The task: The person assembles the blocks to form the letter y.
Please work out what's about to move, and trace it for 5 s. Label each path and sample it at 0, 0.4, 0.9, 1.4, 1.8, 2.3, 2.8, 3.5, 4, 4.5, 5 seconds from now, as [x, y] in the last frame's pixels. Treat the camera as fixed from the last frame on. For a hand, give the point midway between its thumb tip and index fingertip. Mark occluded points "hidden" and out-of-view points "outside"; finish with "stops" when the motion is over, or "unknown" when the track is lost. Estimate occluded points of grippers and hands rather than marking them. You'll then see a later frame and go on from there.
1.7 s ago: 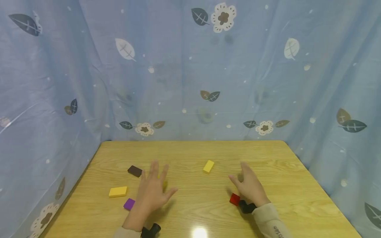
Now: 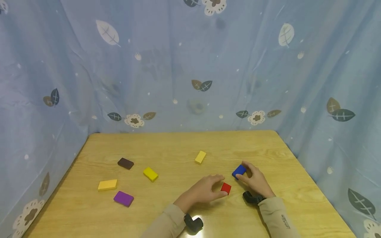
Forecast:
small red square block: [226, 188] [225, 188] [225, 188] [226, 187] [225, 187] [225, 185] [223, 184] [216, 183] [205, 181] [191, 180] [187, 179]
blue rectangular block: [239, 172] [239, 171] [239, 170] [239, 171] [239, 170] [239, 169] [239, 169] [233, 169] [218, 169] [202, 168] [195, 167]
left hand: [227, 186] [229, 187] [230, 188] [230, 187] [229, 187] [228, 186] [226, 184] [219, 183] [208, 181] [194, 180] [189, 179]
right hand: [241, 169] [240, 170] [240, 170] [240, 170] [240, 170] [241, 169] [241, 169] [234, 170] [218, 169] [202, 168] [195, 167]

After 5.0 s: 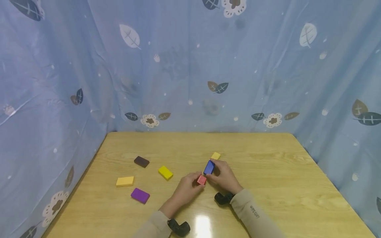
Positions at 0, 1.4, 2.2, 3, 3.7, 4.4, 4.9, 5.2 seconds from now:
left hand: [204, 180] [205, 177] [207, 176] [207, 175] [207, 175] [204, 176] [184, 173] [170, 169]

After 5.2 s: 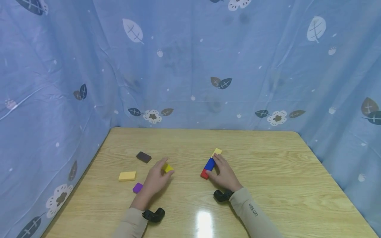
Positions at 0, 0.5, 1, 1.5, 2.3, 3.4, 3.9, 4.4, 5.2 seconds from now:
bright yellow rectangular block: [168, 169] [168, 168] [168, 168] [168, 166] [173, 163] [188, 164] [193, 165] stops
left hand: [171, 165] [167, 169] [169, 170] [168, 166] [173, 164] [188, 164] [194, 165] [196, 166] [197, 168]

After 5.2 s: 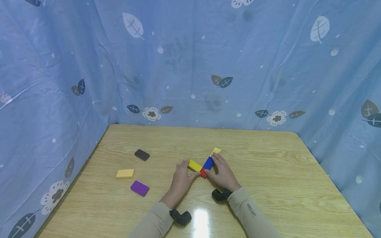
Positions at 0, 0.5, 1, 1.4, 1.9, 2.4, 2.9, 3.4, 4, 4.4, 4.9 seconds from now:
left hand: [195, 167] [195, 167] [194, 167] [182, 161] [155, 153] [138, 153] [140, 154] [141, 156] [139, 155] [137, 152] [139, 151]

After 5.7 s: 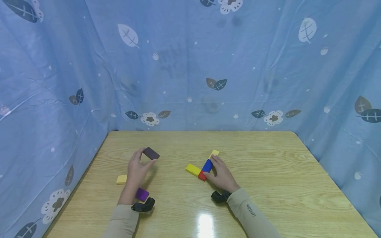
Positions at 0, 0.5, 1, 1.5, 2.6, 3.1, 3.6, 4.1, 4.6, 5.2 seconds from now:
dark brown rectangular block: [151, 153] [161, 152] [173, 155] [178, 158] [181, 162] stops
left hand: [150, 155] [161, 153] [174, 155] [179, 158] [182, 162] [182, 163] [180, 165] [171, 172] [149, 184] [137, 192]

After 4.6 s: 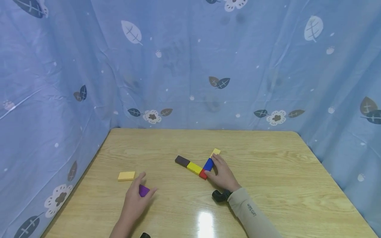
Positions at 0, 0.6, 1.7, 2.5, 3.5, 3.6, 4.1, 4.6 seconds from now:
purple rectangular block: [143, 190] [143, 190] [141, 188] [152, 183] [167, 160] [167, 158] [169, 154] [169, 154]
left hand: [150, 182] [138, 189] [140, 188] [151, 184] [166, 161] [166, 159] [168, 154] [169, 154]

